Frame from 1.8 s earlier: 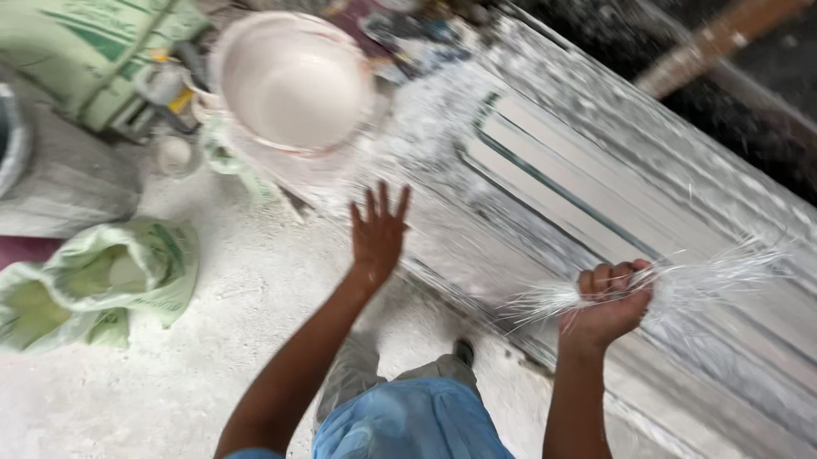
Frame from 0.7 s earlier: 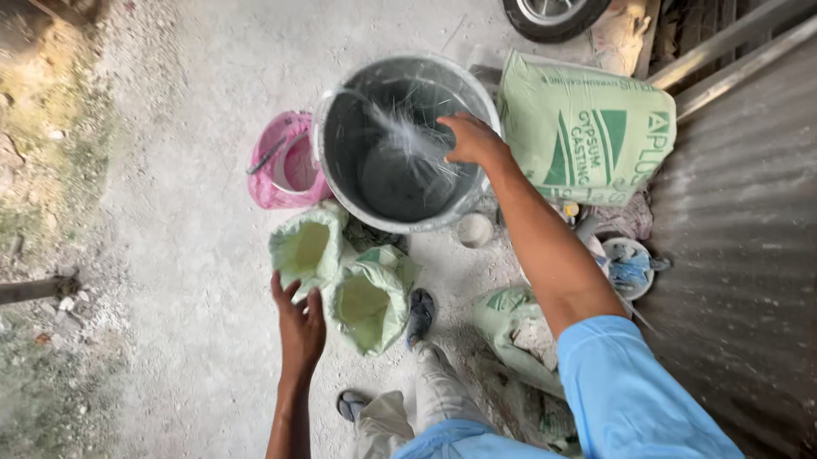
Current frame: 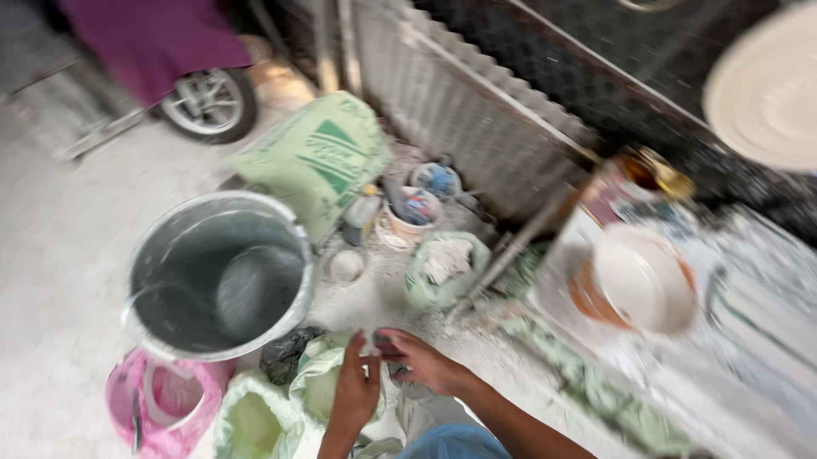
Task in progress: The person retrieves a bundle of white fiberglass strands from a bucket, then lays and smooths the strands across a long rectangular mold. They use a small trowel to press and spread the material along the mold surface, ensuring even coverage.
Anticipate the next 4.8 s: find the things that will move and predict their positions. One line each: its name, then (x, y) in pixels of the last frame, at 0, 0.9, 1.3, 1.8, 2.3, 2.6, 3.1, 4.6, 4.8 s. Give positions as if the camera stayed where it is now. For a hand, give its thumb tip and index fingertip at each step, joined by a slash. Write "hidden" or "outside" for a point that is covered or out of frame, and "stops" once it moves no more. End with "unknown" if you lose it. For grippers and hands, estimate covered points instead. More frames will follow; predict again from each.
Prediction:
small plaster-coated plastic scoop: hidden hidden (813, 274) (813, 274) (672, 247) (673, 247) outside (642, 239) (663, 220)
left hand: (376, 355)/(365, 339) outside outside (742, 349)/(726, 334) (622, 254)/(609, 259) (618, 250)/(613, 257) (756, 273)/(749, 272) (592, 240)/(580, 230) (619, 223)/(602, 208)
right hand: (395, 340)/(378, 334) outside outside outside outside outside outside/(808, 426) (805, 422)/(790, 409) (815, 430)/(802, 415)

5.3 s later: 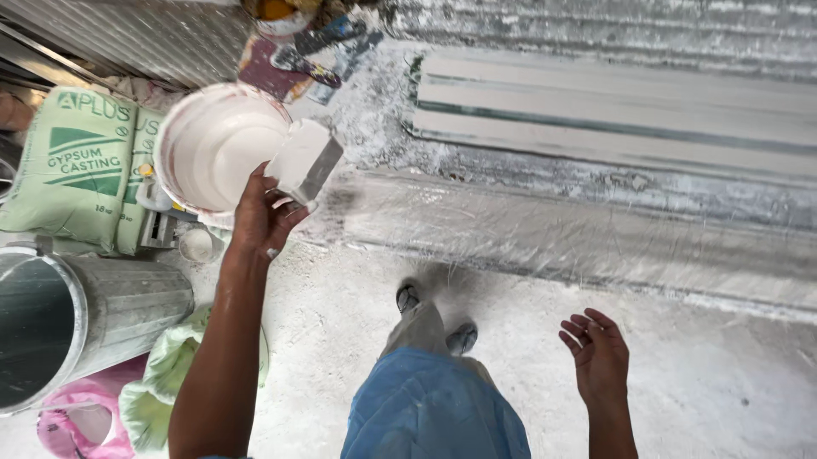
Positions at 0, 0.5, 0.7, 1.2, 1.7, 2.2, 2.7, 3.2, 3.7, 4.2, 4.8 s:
small plaster-coated plastic scoop: (304, 162) (383, 219) (391, 224) (420, 221) (592, 224) outside outside outside outside outside outside
left hand: (271, 177)/(276, 163) (356, 221)/(360, 204) (364, 224)/(367, 208) (392, 214)/(394, 196) (535, 209)/(536, 191) (713, 224)/(715, 206) outside outside outside outside outside
right hand: (594, 326)/(589, 314) (616, 392)/(614, 378) (620, 415)/(619, 400) (635, 449)/(634, 434) outside outside outside outside outside outside outside

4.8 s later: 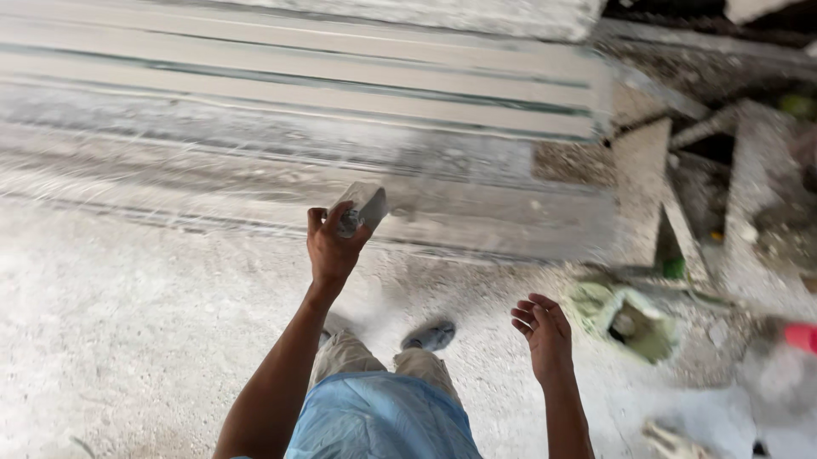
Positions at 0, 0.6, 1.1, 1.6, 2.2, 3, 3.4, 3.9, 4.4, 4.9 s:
small plaster-coated plastic scoop: (361, 208) (94, 175) outside outside outside outside outside outside outside outside
left hand: (363, 225)/(349, 203) (121, 197)/(92, 172) outside outside outside outside outside outside outside outside
right hand: (539, 308)/(531, 299) (290, 234)/(286, 228) (122, 194)/(118, 193) outside outside outside outside outside outside outside

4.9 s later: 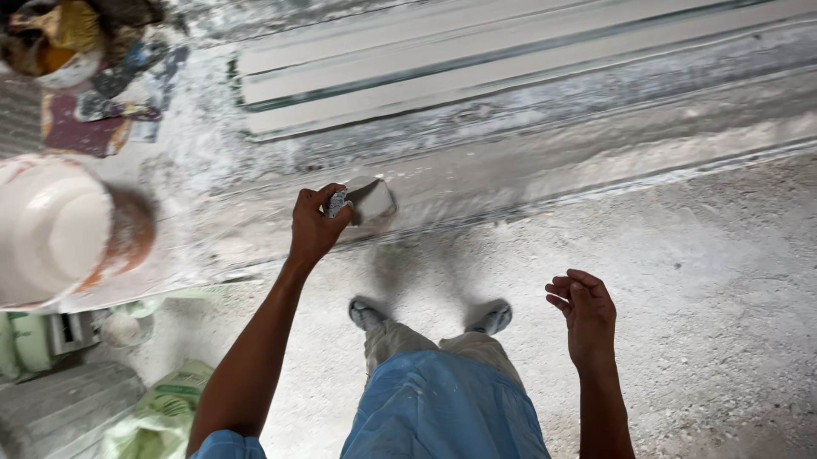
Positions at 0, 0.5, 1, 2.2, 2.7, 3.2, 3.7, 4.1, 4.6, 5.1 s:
small plaster-coated plastic scoop: (366, 201) (507, 148) (675, 114) outside outside outside outside outside (711, 125) (525, 169)
left hand: (347, 206)/(341, 188) (495, 148)/(487, 129) (659, 120)/(654, 94) outside outside outside outside outside (715, 137)/(699, 122) (535, 177)/(513, 169)
right hand: (576, 286)/(569, 273) (703, 253)/(694, 243) (794, 205)/(781, 199) outside outside outside outside outside outside/(814, 93) (633, 111)/(622, 105)

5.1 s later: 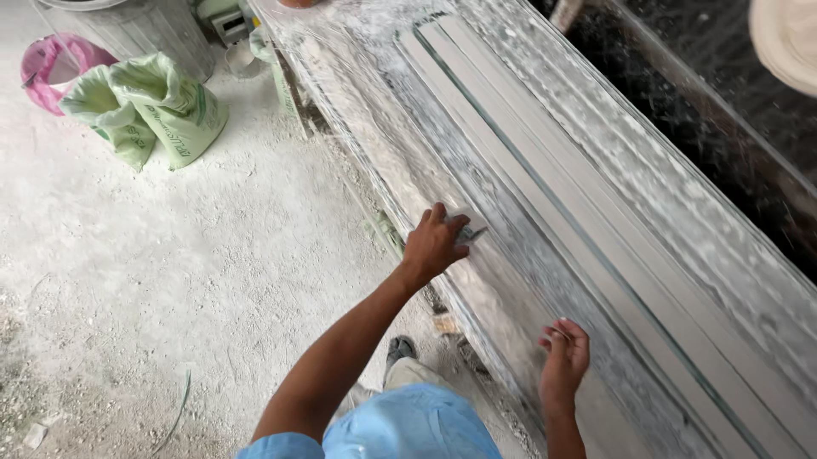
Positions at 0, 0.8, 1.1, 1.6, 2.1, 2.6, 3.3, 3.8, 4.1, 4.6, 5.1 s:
small plaster-coated plastic scoop: (467, 229) outside outside hidden hidden hidden hidden hidden hidden hidden hidden
left hand: (462, 243)/(463, 217) outside outside (277, 32)/(268, 25) (296, 22)/(285, 7) (299, 38)/(287, 15) (325, 142)/(304, 114) (376, 201)/(353, 169) (406, 263)/(383, 226) (455, 399)/(433, 361) outside
right hand: (558, 332)/(561, 320) (413, 100)/(426, 94) (370, 64)/(384, 46) (347, 42)/(360, 26) (336, 33)/(350, 19) (345, 51)/(358, 35) (382, 110)/(391, 92) (422, 185)/(428, 159) (449, 248)/(454, 217) (521, 377)/(519, 334) outside

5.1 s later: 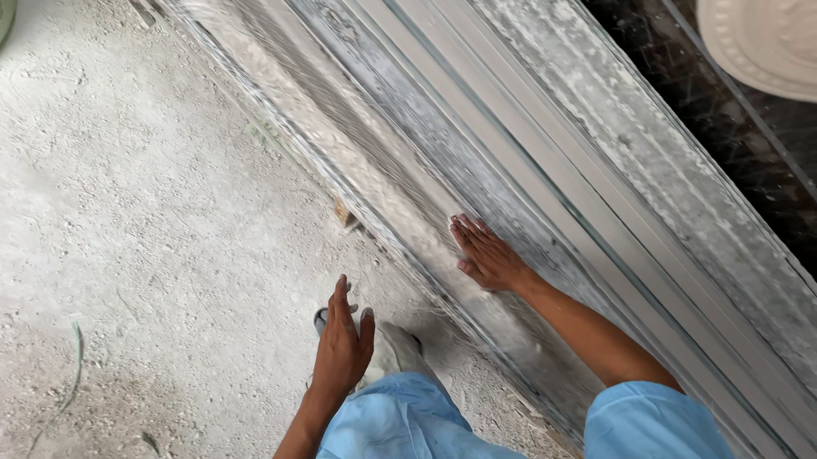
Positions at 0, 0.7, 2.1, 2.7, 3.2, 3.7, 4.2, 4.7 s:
left hand: (372, 313)/(342, 276) outside outside outside outside outside outside outside
right hand: (458, 261)/(453, 225) (582, 433)/(571, 388) outside outside outside outside outside outside

